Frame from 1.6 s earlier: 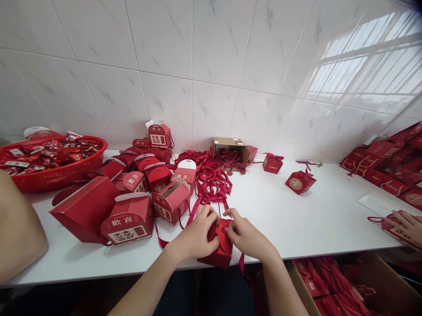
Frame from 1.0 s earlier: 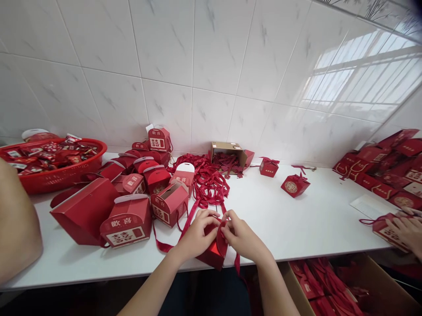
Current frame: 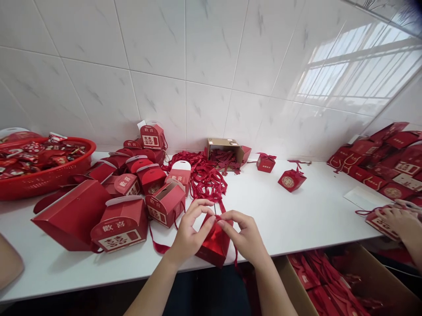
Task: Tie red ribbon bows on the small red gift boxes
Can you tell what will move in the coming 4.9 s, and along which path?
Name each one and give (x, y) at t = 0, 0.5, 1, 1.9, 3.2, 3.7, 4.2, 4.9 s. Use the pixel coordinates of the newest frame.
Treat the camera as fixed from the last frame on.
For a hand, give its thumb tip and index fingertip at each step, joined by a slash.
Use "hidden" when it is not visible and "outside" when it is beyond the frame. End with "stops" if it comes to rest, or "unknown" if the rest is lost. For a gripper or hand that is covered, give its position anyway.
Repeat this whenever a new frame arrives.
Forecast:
shiny red gift box: (214, 243) (216, 244) (213, 250) (218, 243) (225, 243) stops
red ribbon: (221, 224) (212, 222) (204, 220) (198, 227) (227, 229) (238, 226) (237, 207) (227, 211)
left hand: (212, 218)/(214, 218) (205, 236)/(205, 227) (200, 229)/(196, 223) (192, 227)/(191, 236) (190, 218)/(196, 218) (203, 185)/(212, 182) (236, 210)/(239, 217) (208, 221)/(211, 212)

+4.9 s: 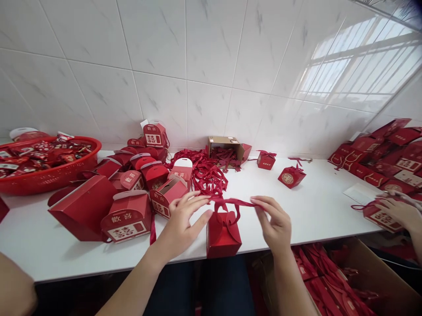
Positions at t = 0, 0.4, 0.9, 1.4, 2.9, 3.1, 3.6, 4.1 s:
shiny red gift box: (224, 234) (228, 236) (220, 237) (221, 247) (215, 245) (216, 244) (270, 165) (270, 165)
red ribbon: (226, 203) (226, 223) (222, 227) (223, 238) (217, 236) (217, 234) (271, 158) (271, 158)
red ribbon: (153, 237) (153, 237) (153, 237) (153, 237) (153, 237) (178, 223) (184, 239) (216, 250)
left hand: (208, 213)/(211, 205) (182, 237)/(180, 241) (206, 223)/(202, 233) (212, 244)/(212, 255) (187, 237)/(198, 231) (180, 231)/(185, 217) (184, 252)/(184, 255) (199, 313)/(191, 313)
right hand: (258, 209)/(251, 204) (273, 227)/(277, 220) (241, 228)/(245, 240) (237, 230)/(242, 241) (228, 268)/(226, 223) (228, 272)/(223, 223) (218, 231)/(209, 232) (236, 214)/(235, 210)

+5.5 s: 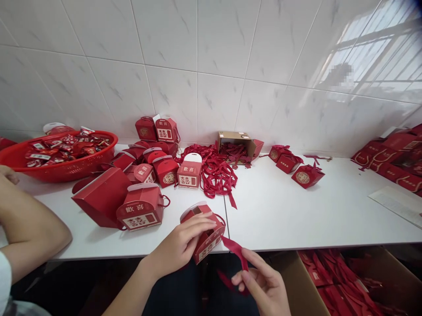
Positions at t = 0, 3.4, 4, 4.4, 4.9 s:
red ribbon: (239, 256) (207, 252) (219, 233) (204, 219) (201, 214)
left hand: (197, 236)/(218, 228) (202, 226)/(217, 220) (209, 213)/(198, 196) (195, 217)/(196, 206) (196, 220)/(197, 211)

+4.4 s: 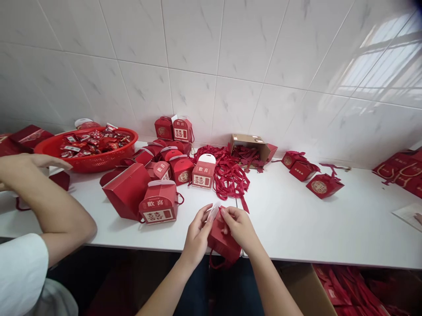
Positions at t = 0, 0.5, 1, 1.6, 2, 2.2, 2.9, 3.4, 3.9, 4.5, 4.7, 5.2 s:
red gift box with printed characters: (224, 239) (225, 238) (225, 239) (228, 237) (230, 238) (231, 237) (235, 239) stops
red ribbon: (223, 219) (220, 214) (220, 218) (231, 222) (229, 227) (231, 221) (234, 218) (238, 225) (241, 226) (238, 206) (235, 205) (233, 204)
left hand: (213, 216)/(213, 206) (215, 219)/(215, 210) (206, 216)/(207, 223) (215, 215)/(212, 226) (210, 222)/(204, 230) (204, 221)/(198, 226) (192, 204)/(192, 196) (192, 171)/(201, 168) (221, 178)/(227, 177) (232, 189)/(234, 225) (220, 179)/(240, 217) (226, 187)/(243, 211)
right hand: (220, 209)/(222, 222) (215, 213)/(219, 226) (230, 213)/(227, 217) (249, 227)/(248, 224) (253, 228)/(256, 230) (266, 233)/(267, 238) (281, 228)/(277, 226) (292, 208)/(287, 210) (298, 195)/(293, 191) (255, 205)/(244, 203) (257, 209)/(240, 203) (252, 212)/(239, 204)

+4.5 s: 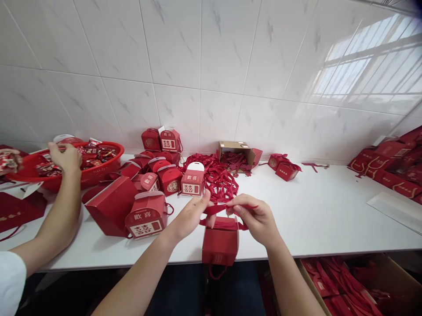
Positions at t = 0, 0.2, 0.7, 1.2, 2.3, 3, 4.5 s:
red gift box with printed characters: (220, 241) (220, 241) (220, 241) (223, 240) (232, 239) (231, 247) (222, 243)
red ribbon: (220, 209) (214, 206) (210, 205) (221, 225) (232, 224) (232, 227) (223, 220)
left hand: (214, 194)/(217, 228) (202, 185)/(222, 219) (207, 192)/(226, 213) (183, 244)/(184, 236) (216, 227)/(211, 222) (210, 253)/(213, 262) (218, 230)/(221, 237)
right hand: (235, 206)/(225, 206) (238, 210)/(222, 206) (233, 213)/(220, 206) (265, 248)/(261, 251) (254, 232)/(248, 224) (254, 233)/(262, 247) (229, 239)/(228, 240)

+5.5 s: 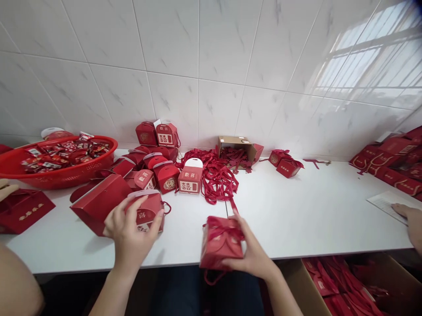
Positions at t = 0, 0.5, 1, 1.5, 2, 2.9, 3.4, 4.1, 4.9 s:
red gift box with printed characters: (222, 243) (326, 184) stops
red gift box with printed characters: (145, 213) (187, 220) (204, 226) (209, 229) (212, 231) (211, 232) (210, 232) (210, 231) (204, 224)
red ribbon: (223, 230) (330, 176) (330, 176) (330, 176) (330, 176) hidden hidden hidden hidden
red ribbon: (233, 204) (233, 204) (239, 197) (411, 310) (255, 252) (249, 249) (244, 246) (243, 246) (236, 246)
left hand: (162, 212)/(152, 199) (189, 226)/(189, 210) (204, 238)/(200, 207) (197, 239)/(217, 231) (211, 223)/(220, 215) (212, 223)/(221, 213) (213, 221)/(221, 215) (216, 219)/(221, 221) (235, 237)/(232, 253)
right hand: (230, 255)/(241, 210) (239, 227)/(243, 210) (242, 202)/(244, 208) (306, 245)/(295, 242) (250, 220)/(241, 227) (245, 215)/(236, 222) (241, 212)/(233, 218) (239, 214)/(230, 221) (250, 248)/(242, 252)

